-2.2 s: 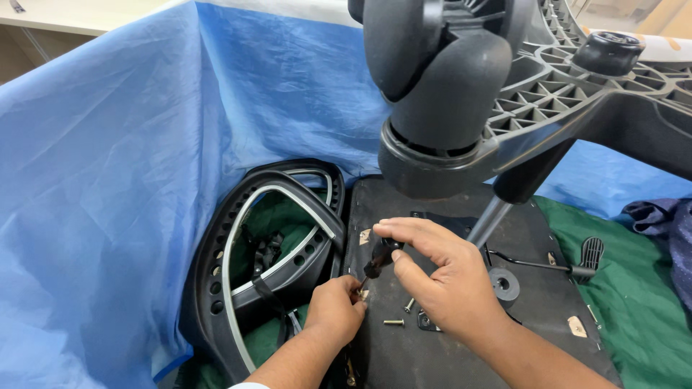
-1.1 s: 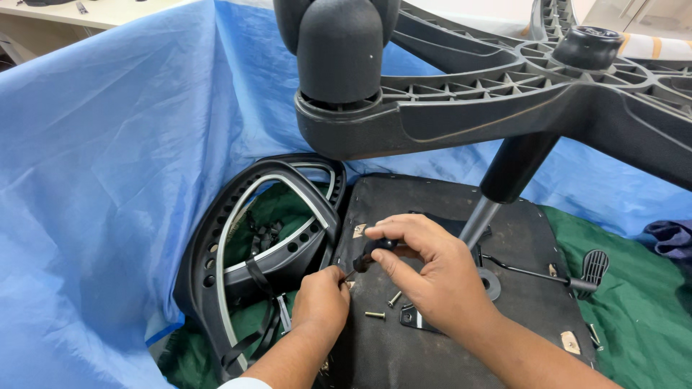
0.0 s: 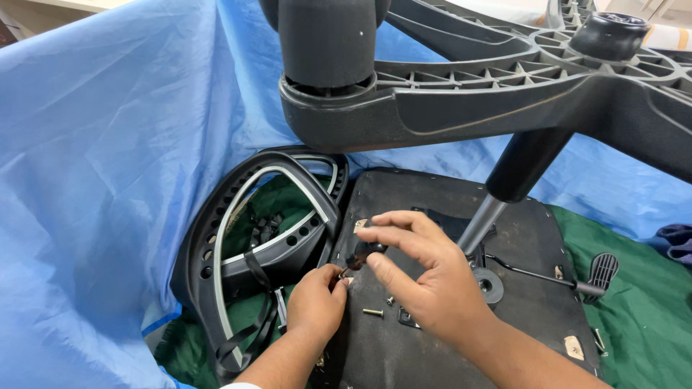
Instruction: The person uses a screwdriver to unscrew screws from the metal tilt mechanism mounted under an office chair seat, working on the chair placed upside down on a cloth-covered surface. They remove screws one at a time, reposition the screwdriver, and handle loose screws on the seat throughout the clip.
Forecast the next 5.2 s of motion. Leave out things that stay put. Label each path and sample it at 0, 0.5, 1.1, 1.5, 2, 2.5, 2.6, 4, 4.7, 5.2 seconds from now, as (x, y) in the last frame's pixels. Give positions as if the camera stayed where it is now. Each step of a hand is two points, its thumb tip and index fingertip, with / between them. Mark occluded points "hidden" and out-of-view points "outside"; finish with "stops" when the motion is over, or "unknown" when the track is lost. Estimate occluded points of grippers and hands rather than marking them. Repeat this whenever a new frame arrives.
black-handled screwdriver: (361, 256) (358, 248) (356, 248) (355, 256) (360, 247) (362, 249) (361, 252) (511, 226) (509, 254) (481, 268)
silver screw: (341, 277) (341, 277) (338, 278) (339, 278) (339, 278) (340, 278) (339, 279) (385, 297) (382, 308) (382, 308)
left hand: (345, 279)/(340, 275) (346, 282)/(339, 278) (346, 280)/(342, 276) (348, 279)/(340, 276) (354, 281)/(337, 283) (347, 283)/(341, 273) (345, 278)/(341, 275) (374, 297)/(385, 293) (391, 338)/(387, 293) (344, 330)/(361, 300)
right hand: (375, 265)/(363, 237) (381, 247)/(362, 219) (376, 249)/(360, 223) (363, 254)/(359, 229) (382, 242)/(366, 219) (383, 247)/(374, 217) (386, 246)/(371, 221) (558, 219)/(583, 205) (547, 245)/(568, 227) (512, 260)/(527, 240)

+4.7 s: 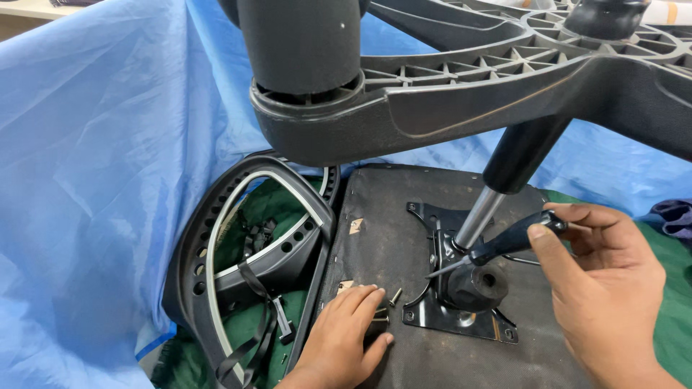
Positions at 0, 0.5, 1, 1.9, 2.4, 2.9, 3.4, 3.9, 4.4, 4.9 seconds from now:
black-handled screwdriver: (500, 246) (472, 263) (417, 295) (344, 332) (327, 338) (322, 338) (320, 333) (317, 337) (331, 341) (315, 341)
left hand: (387, 339)/(380, 293) (339, 335)/(354, 302) (322, 377)/(325, 354) (319, 371)/(320, 362) (318, 372)/(321, 356) (323, 378)/(321, 368) (324, 377)/(316, 368) (322, 377)/(320, 364) (322, 376)/(320, 363) (322, 374)/(321, 358)
right hand: (537, 234)/(558, 214) (503, 252)/(518, 230) (442, 290)/(446, 266) (360, 335)/(351, 298) (340, 336)/(339, 304) (322, 342)/(326, 306) (322, 345)/(320, 311) (341, 337)/(318, 311) (349, 338)/(342, 314) (330, 336)/(314, 312)

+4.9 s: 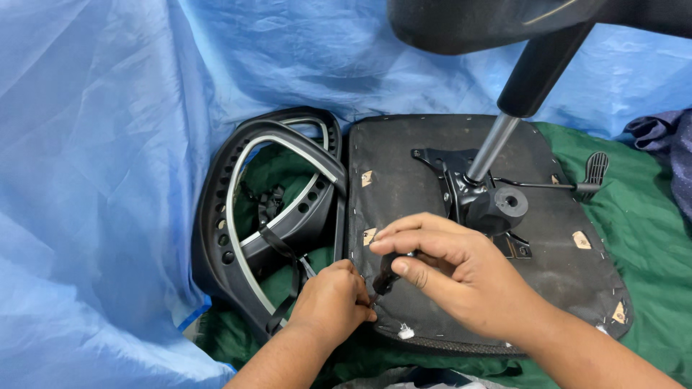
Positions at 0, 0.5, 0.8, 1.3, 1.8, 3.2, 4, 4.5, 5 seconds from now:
left hand: (370, 320)/(365, 307) (372, 320)/(365, 308) (375, 315)/(369, 299) (371, 310)/(373, 293) stops
right hand: (402, 267)/(379, 250) (408, 262)/(388, 245) (413, 260)/(391, 233) (405, 267)/(395, 236) (402, 268)/(400, 243) (410, 274)/(400, 242) (419, 269)/(402, 238) (424, 273)/(402, 246) (406, 269)/(404, 244)

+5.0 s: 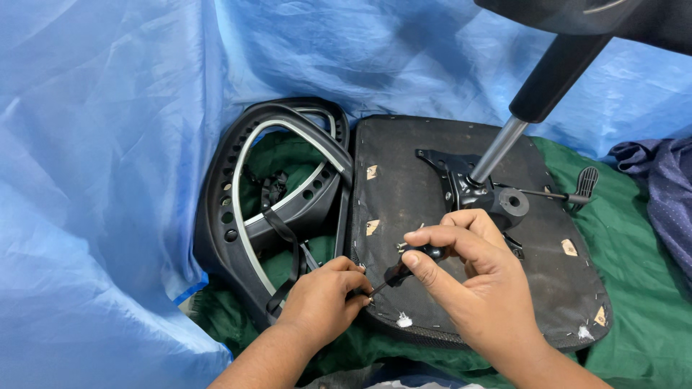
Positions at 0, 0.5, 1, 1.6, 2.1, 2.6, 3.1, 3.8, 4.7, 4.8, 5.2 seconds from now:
right hand: (410, 262)/(410, 238) (427, 265)/(412, 236) (426, 267)/(410, 238) (415, 266)/(411, 239) (427, 263)/(412, 235) (417, 263)/(411, 234) (407, 267)/(404, 242) (413, 263)/(412, 235) (419, 267)/(415, 241) (425, 267)/(416, 236) (413, 269)/(412, 245)

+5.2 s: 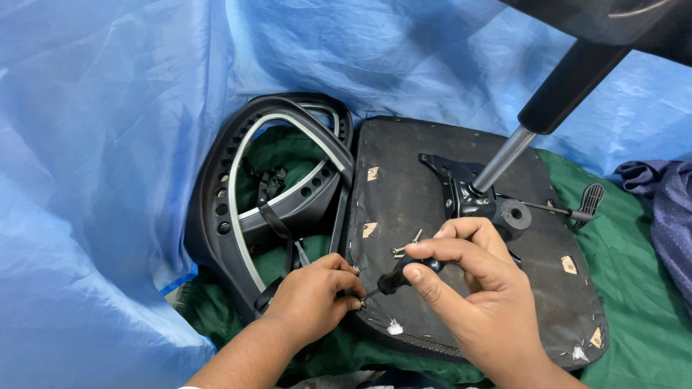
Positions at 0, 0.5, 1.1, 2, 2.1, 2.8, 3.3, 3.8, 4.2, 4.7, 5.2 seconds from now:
black-handled screwdriver: (398, 278) (397, 268) (403, 259) (403, 253) (402, 252) (375, 248) (388, 245) (390, 243) (379, 251) (388, 248) (394, 250)
left hand: (358, 306)/(363, 295) (356, 306)/(360, 295) (394, 291)/(417, 227) (408, 247)/(429, 223) (406, 248)/(422, 224) (426, 253)/(388, 234) (434, 240)/(429, 240) (413, 246)/(407, 229) (426, 257)/(401, 247) (446, 249)/(444, 233) (401, 232)/(427, 235)
right hand: (413, 274)/(413, 249) (430, 268)/(415, 237) (432, 258)/(430, 207) (479, 244)/(468, 212) (481, 246)/(467, 214) (485, 244)/(465, 218) stops

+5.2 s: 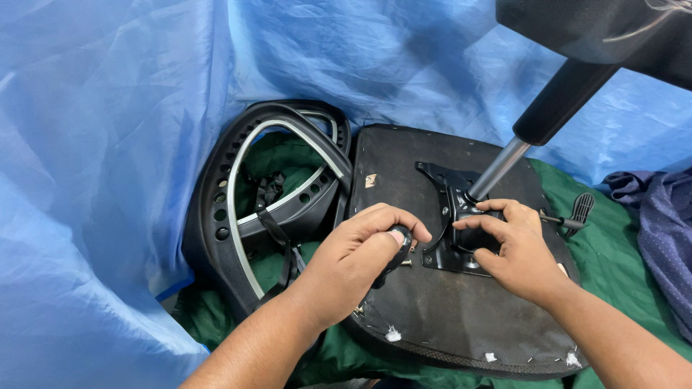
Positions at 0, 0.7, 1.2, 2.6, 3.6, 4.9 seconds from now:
black-handled screwdriver: (390, 257) (381, 260) (386, 257) (386, 245) (411, 246) hidden
left hand: (397, 239)/(423, 242) (434, 264)/(400, 250) (447, 268)/(430, 261) (418, 242)/(415, 235) (424, 250)/(431, 237) (433, 229)/(449, 219)
right hand: (483, 254)/(460, 228) (483, 251)/(462, 226) (485, 253)/(463, 227) (482, 260)/(459, 232) (478, 263)/(449, 234) (481, 262)/(448, 236)

